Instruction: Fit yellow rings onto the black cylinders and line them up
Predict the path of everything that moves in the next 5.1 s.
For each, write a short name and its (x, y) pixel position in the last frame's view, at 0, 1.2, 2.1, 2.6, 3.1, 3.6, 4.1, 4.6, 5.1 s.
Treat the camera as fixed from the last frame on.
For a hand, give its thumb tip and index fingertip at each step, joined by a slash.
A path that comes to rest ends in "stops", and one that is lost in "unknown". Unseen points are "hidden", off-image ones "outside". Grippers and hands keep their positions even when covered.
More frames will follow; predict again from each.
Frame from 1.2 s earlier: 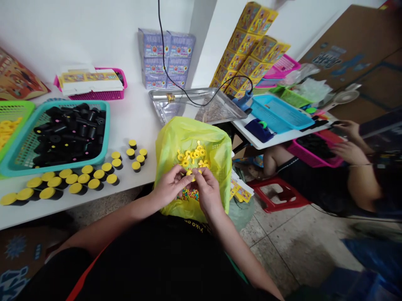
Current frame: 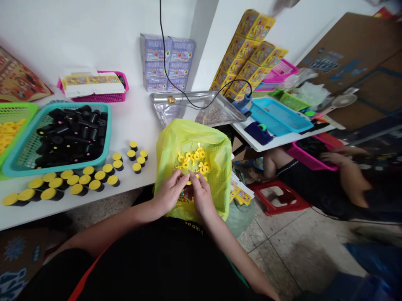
black cylinder: (189, 181) (182, 181) (144, 171) (141, 170) stops
yellow ring cap: (190, 177) (187, 179) (144, 168) stops
black cylinder: hidden hidden hidden hidden (159, 163) (190, 194) (188, 185) (176, 178) (179, 179)
left hand: (190, 174)/(185, 184) (197, 185)/(190, 183) (147, 174)/(144, 166) (107, 125)/(104, 128) (160, 165)/(155, 163) (182, 177)/(179, 176) (187, 191)/(193, 179) (181, 183)/(177, 179) (184, 183)/(179, 178)
right hand: (187, 173)/(189, 180) (188, 181)/(189, 176) (186, 173)/(190, 177) (183, 175)/(186, 179) (178, 178)/(181, 169) (196, 194)/(190, 195) (185, 191)/(187, 182) (187, 170)/(187, 164) (190, 165)/(193, 169)

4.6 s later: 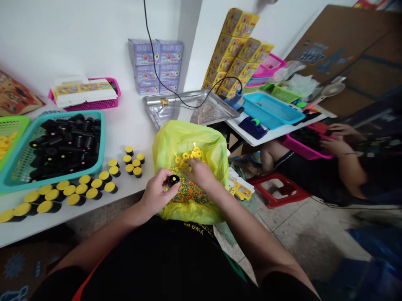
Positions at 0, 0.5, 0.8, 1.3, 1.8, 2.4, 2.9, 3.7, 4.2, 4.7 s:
black cylinder: (173, 180) (176, 180) (177, 179) (183, 181) (180, 184) (182, 186) (182, 187) (185, 183) stops
yellow ring cap: hidden (188, 164) (189, 175) (191, 180) (187, 185) (191, 185) (191, 185) (192, 182) (191, 187) (188, 180)
left hand: (179, 184)/(174, 181) (182, 184)/(176, 180) (184, 184)/(180, 179) (188, 186)/(185, 182) (183, 188)/(183, 185) (187, 190)/(184, 185) (188, 191)/(183, 188) (189, 189)/(186, 181) (189, 180)/(185, 186) (188, 175)/(185, 178)
right hand: (184, 170)/(185, 164) (187, 166)/(190, 169) (190, 171)/(190, 171) (190, 169)/(184, 174) (183, 172)/(183, 183) (189, 174)/(194, 183) (188, 174)/(193, 183) (193, 171)/(189, 180) (188, 175)/(189, 181) (192, 169)/(188, 179)

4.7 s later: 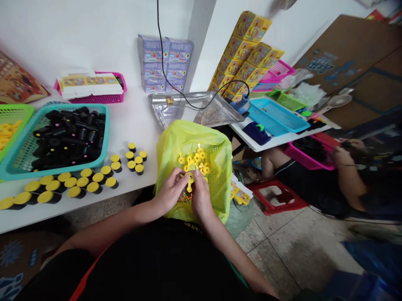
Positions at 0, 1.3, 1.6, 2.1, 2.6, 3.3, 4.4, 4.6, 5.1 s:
black cylinder: (189, 183) (184, 177) (182, 182) (183, 185) (182, 184) (190, 182) (176, 180) (152, 162) (151, 163)
yellow ring cap: (190, 181) (189, 175) (186, 179) (188, 182) (188, 181) (192, 178) (181, 178) (153, 158) (151, 160)
left hand: (191, 175)/(187, 178) (191, 181)/(182, 181) (188, 181)/(183, 183) (192, 186)/(181, 189) (188, 186)/(181, 189) (190, 174)/(183, 183) (182, 181)/(176, 180) (155, 163)/(153, 160) (141, 147)/(137, 146)
right hand: (195, 170)/(190, 179) (195, 177)/(188, 174) (190, 175)/(188, 176) (191, 174)/(195, 182) (189, 174)/(189, 183) (197, 172)/(192, 179) (187, 178)/(182, 176) (181, 177)/(182, 177) (182, 179)/(184, 181)

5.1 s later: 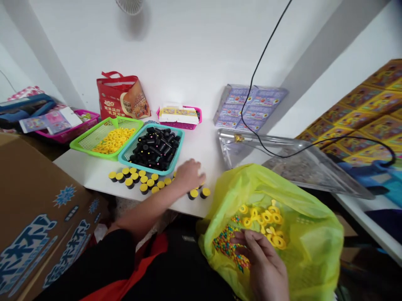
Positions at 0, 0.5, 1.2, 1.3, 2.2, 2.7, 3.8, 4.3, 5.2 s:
black cylinder: hidden hidden (252, 243) (252, 242) (247, 235) (241, 224) (250, 241) (249, 243) (263, 253)
yellow ring cap: hidden hidden hidden hidden hidden hidden (264, 243) (266, 247) (270, 256)
left hand: (203, 173)/(199, 170) (166, 150)/(168, 147) (255, 233)/(246, 220) (253, 225)/(244, 217) (255, 248)/(257, 240) (251, 239)/(243, 224) (258, 254)/(252, 245) (254, 251)/(253, 248) (274, 248)/(257, 242)
right hand: (245, 233)/(244, 236) (242, 230)/(239, 235) (244, 244)/(243, 232) unknown

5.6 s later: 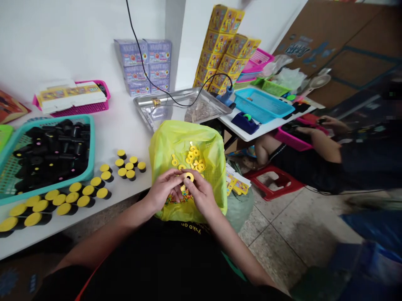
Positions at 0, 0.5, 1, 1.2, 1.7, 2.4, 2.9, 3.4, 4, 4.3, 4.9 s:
black cylinder: (187, 181) (185, 189) (183, 180) (183, 179) (182, 180) (187, 184) (188, 187) (187, 187) (184, 181) (186, 183) (146, 184)
yellow ring cap: (189, 177) (187, 182) (187, 179) (187, 177) (186, 177) (189, 188) (189, 188) (187, 185) (186, 177) (187, 179) (149, 178)
left hand: (186, 175)/(184, 178) (186, 175)/(189, 179) (184, 175)/(180, 179) (183, 173)/(179, 178) (185, 173)/(179, 178) (191, 176)/(186, 181) (190, 177)/(180, 184) (188, 176)/(183, 183) (184, 171)/(181, 179) (188, 179)/(186, 182) (150, 184)/(147, 185)
right hand: (183, 179)/(182, 174) (186, 174)/(177, 175) (187, 175)/(185, 176) (188, 174)/(187, 175) (186, 173)/(184, 177) (188, 174)/(184, 176) (188, 176)/(187, 178) (188, 178)/(189, 180) (186, 180)/(186, 177) (187, 182)/(188, 178) (174, 184)/(174, 182)

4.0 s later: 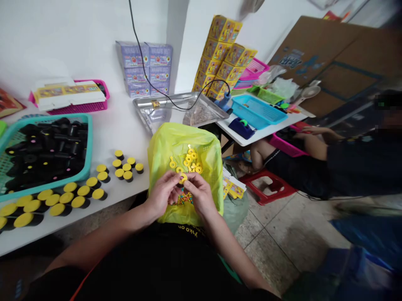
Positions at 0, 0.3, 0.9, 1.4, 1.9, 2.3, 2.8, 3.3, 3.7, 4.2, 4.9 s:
black cylinder: (181, 183) (183, 186) (142, 186) (116, 170) (119, 177) stops
yellow ring cap: (183, 179) (184, 181) (145, 180) (115, 166) (118, 174) stops
black cylinder: hidden hidden hidden hidden hidden (107, 149) (183, 193) (173, 187) (167, 181) (171, 183) (165, 183)
left hand: (181, 173)/(178, 181) (185, 181)/(183, 185) (147, 185)/(143, 186) (131, 176)/(122, 173) (81, 157)/(80, 146) (113, 155)/(105, 150) (163, 174)/(160, 177) (165, 184)/(168, 180) (175, 186)/(172, 179) (184, 191)/(174, 179) (183, 188)/(174, 183)
right hand: (183, 182)/(183, 179) (184, 184)/(185, 180) (171, 186)/(171, 184) (171, 186)/(175, 185) (170, 185)/(174, 186) (169, 184)/(173, 181) (185, 195)/(181, 192) (173, 193)/(173, 187) (178, 186)/(179, 180) (180, 175)/(180, 172) (175, 178)/(181, 179)

